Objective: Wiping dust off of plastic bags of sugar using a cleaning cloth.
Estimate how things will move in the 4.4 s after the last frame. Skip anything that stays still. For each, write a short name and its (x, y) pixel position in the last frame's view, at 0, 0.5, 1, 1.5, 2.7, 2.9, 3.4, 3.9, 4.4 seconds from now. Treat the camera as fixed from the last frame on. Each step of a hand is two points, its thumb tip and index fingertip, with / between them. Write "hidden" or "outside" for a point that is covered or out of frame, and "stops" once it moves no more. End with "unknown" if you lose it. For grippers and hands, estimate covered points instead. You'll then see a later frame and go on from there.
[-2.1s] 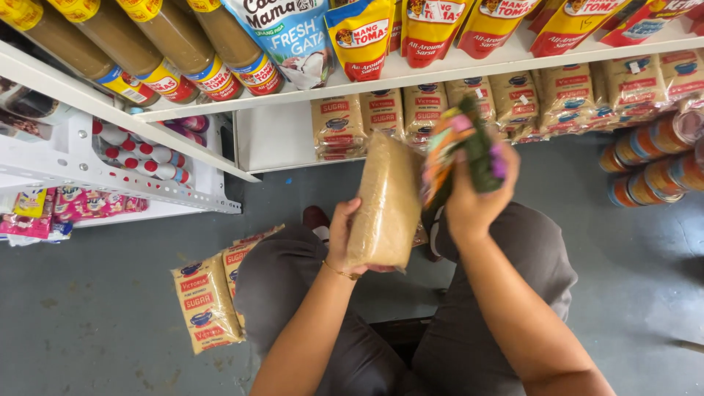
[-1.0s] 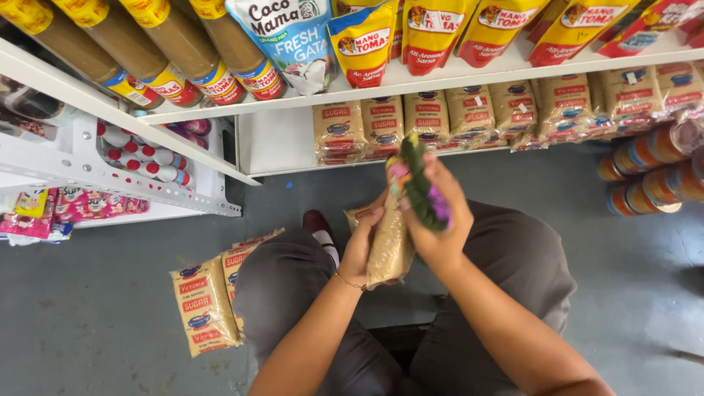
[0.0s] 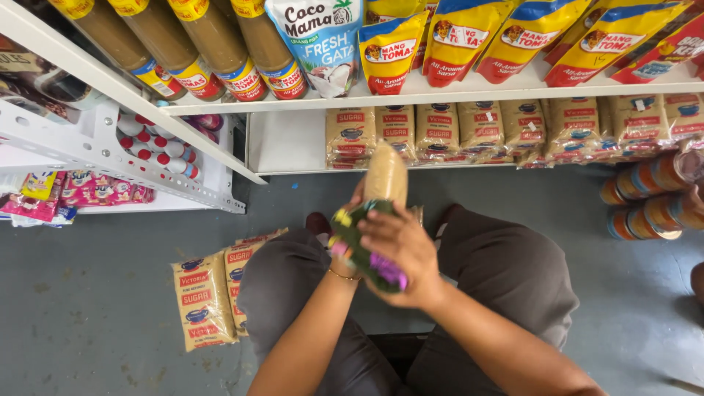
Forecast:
green floral cleaning cloth: (368, 244) (407, 225) (421, 213) (420, 201) (379, 251) (349, 269) (434, 178) (354, 251) (411, 207)
plastic bag of brown sugar: (384, 192) (395, 220) (387, 236) (364, 206) (344, 192) (344, 193) (390, 218) (353, 201) (361, 210)
left hand: (355, 200)/(376, 176) (379, 223)/(399, 206) (385, 228)/(397, 182) (337, 215)/(373, 196) (329, 200)/(325, 152) (325, 196)/(349, 167) (360, 201)/(405, 195) (322, 191)/(364, 178) (330, 194)/(376, 175)
right hand: (361, 270)/(364, 241) (390, 240)/(411, 212) (406, 222)/(433, 194) (407, 209)/(409, 185) (371, 275)/(377, 236) (346, 298)/(346, 259) (420, 190)/(437, 155) (353, 277)/(352, 241) (403, 212)/(405, 194)

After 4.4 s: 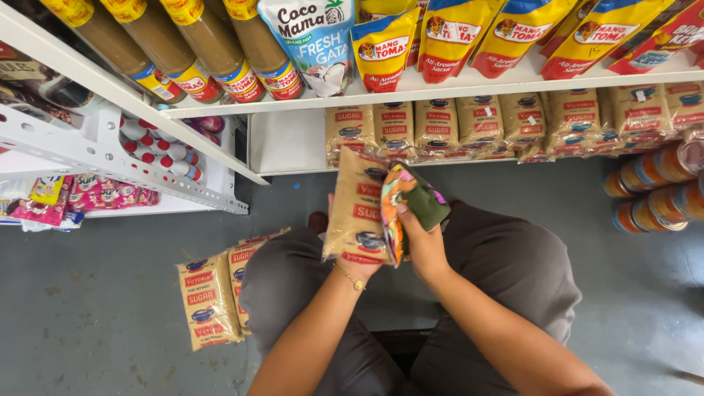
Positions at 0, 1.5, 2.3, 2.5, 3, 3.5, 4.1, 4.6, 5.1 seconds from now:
green floral cleaning cloth: (410, 204) (446, 181) (459, 175) (486, 164) (444, 181) (456, 179) (416, 219) (414, 212) (434, 154)
plastic bag of brown sugar: (361, 207) (386, 224) (395, 218) (422, 220) (392, 193) (399, 216) (369, 219) (379, 216) (396, 147)
left hand: (330, 191)/(375, 171) (396, 225)/(389, 204) (428, 221)/(408, 188) (456, 223)/(429, 186) (421, 189)/(405, 173) (393, 208)/(389, 188) (358, 210)/(358, 200) (371, 209)/(367, 195) (387, 168)/(379, 151)
right hand: (402, 208)/(404, 190) (435, 181)/(439, 165) (446, 180)/(451, 166) (473, 168)/(476, 158) (433, 192)/(438, 178) (444, 180)/(453, 165) (413, 216)/(403, 210) (408, 208)/(398, 207) (428, 150)/(422, 142)

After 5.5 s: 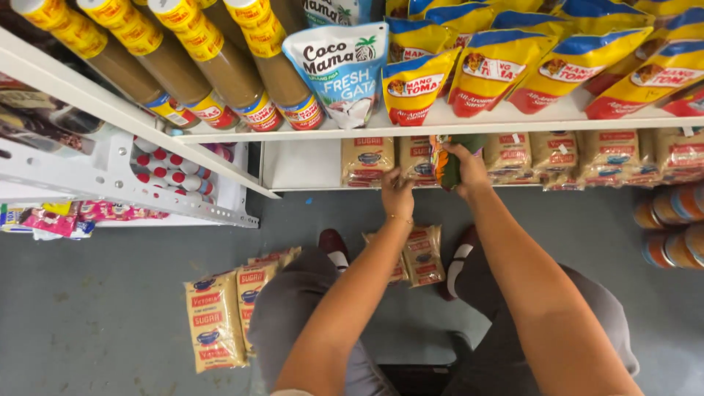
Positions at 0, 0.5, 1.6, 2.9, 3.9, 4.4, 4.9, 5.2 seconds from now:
green floral cleaning cloth: (453, 156) (426, 163) (409, 168) (430, 181) (476, 193) (460, 213) (428, 229) (467, 208)
plastic bag of brown sugar: (385, 259) (385, 259) (383, 252) (414, 240) (431, 250) (402, 245) (359, 225) (415, 239)
left hand: (418, 179)/(404, 170) (389, 207)/(382, 204) (390, 265)/(369, 264) (414, 233)/(403, 232) (408, 240)/(407, 225) (401, 247)/(387, 204) (359, 227)/(345, 194) (418, 258)/(397, 211)
right hand: (447, 145)/(448, 137) (419, 147)/(430, 137) (403, 162)/(415, 149) (426, 189)/(430, 175) (454, 208)/(464, 188) (443, 223)/(443, 199) (413, 245)/(414, 219) (452, 225)/(455, 198)

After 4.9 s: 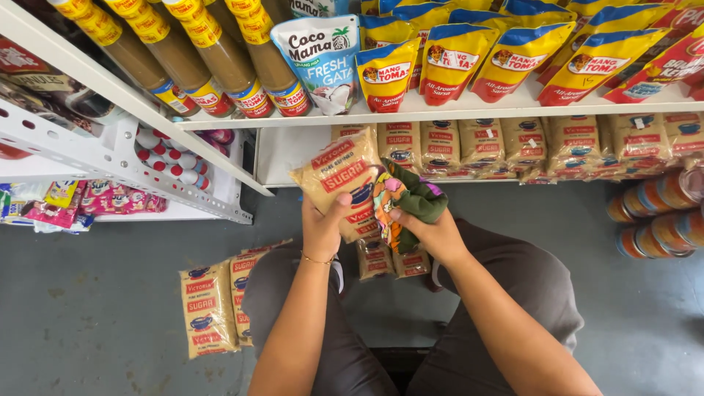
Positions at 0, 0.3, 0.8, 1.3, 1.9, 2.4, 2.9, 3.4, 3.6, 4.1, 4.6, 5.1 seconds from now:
green floral cleaning cloth: (407, 200) (442, 182) (427, 189) (428, 185) (401, 197) (404, 213) (376, 248) (360, 253) (392, 223) (367, 248) (399, 207) (358, 251)
plastic bag of brown sugar: (344, 184) (392, 195) (386, 208) (381, 207) (337, 183) (343, 179) (336, 189) (343, 194) (353, 210) (374, 196) (368, 237) (373, 196)
left hand: (346, 195)/(334, 169) (397, 220)/(380, 183) (395, 223)/(388, 187) (397, 220)/(382, 185) (330, 188)/(324, 169) (307, 192)/(341, 166) (317, 180)/(320, 165) (301, 185)/(342, 170) (324, 186)/(368, 174) (338, 184)/(377, 178) (378, 211)/(380, 191) (338, 183)/(371, 174)
right hand: (394, 214)/(395, 192) (429, 196)/(431, 174) (405, 208)/(422, 164) (408, 196)/(430, 153) (389, 210)/(392, 198) (383, 223)/(391, 199) (365, 247)/(377, 218) (353, 270)/(353, 228) (372, 226)/(375, 191) (358, 263)/(368, 224) (387, 214)/(399, 181) (353, 275)/(356, 230)

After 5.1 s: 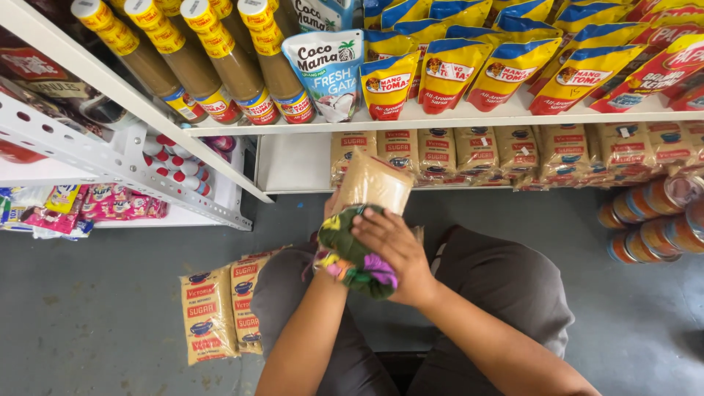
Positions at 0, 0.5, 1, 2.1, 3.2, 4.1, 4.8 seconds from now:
green floral cleaning cloth: (357, 251) (369, 231) (328, 282) (403, 210) (345, 262) (344, 250) (391, 212)
plastic bag of brown sugar: (372, 198) (364, 213) (364, 207) (363, 204) (357, 187) (371, 189) (341, 195)
left hand: (338, 186)/(370, 177) (346, 193)/(373, 186) (336, 191)/(376, 189) (341, 202)/(357, 174) (354, 211)/(376, 203) (326, 184)/(371, 173) (309, 188)/(351, 165)
right hand: (353, 275)/(356, 231) (366, 241)/(369, 205) (339, 303)/(329, 263) (390, 215)/(386, 200) (343, 278)/(342, 233) (345, 265)/(345, 224) (377, 223)/(382, 199)

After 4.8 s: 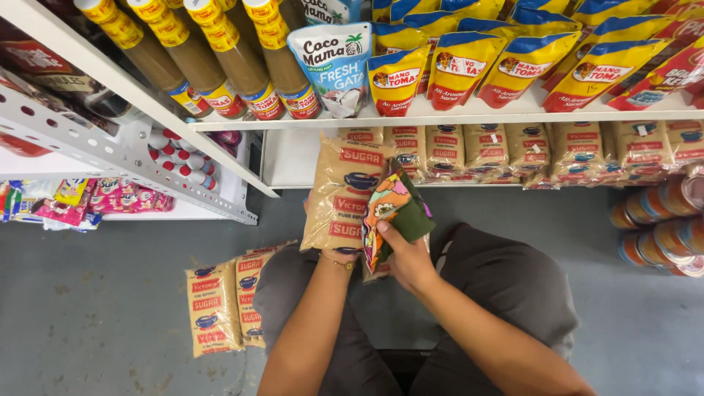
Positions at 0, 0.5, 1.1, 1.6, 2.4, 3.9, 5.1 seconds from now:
green floral cleaning cloth: (396, 212) (455, 185) (471, 183) (468, 183) (491, 177) (546, 186) (514, 188)
plastic bag of brown sugar: (345, 196) (402, 197) (414, 206) (392, 191) (363, 149) (357, 155) (357, 155)
left hand: (313, 187)/(356, 164) (379, 192)/(398, 197) (408, 216)/(404, 205) (388, 192)/(383, 190) (347, 128)/(342, 132) (411, 245)/(411, 239) (420, 250)/(414, 237)
right hand: (381, 223)/(387, 199) (445, 178)/(438, 167) (461, 174)/(444, 166) (461, 176)/(457, 170) (488, 168)/(481, 163) (556, 178)/(538, 168) (520, 184)/(502, 179)

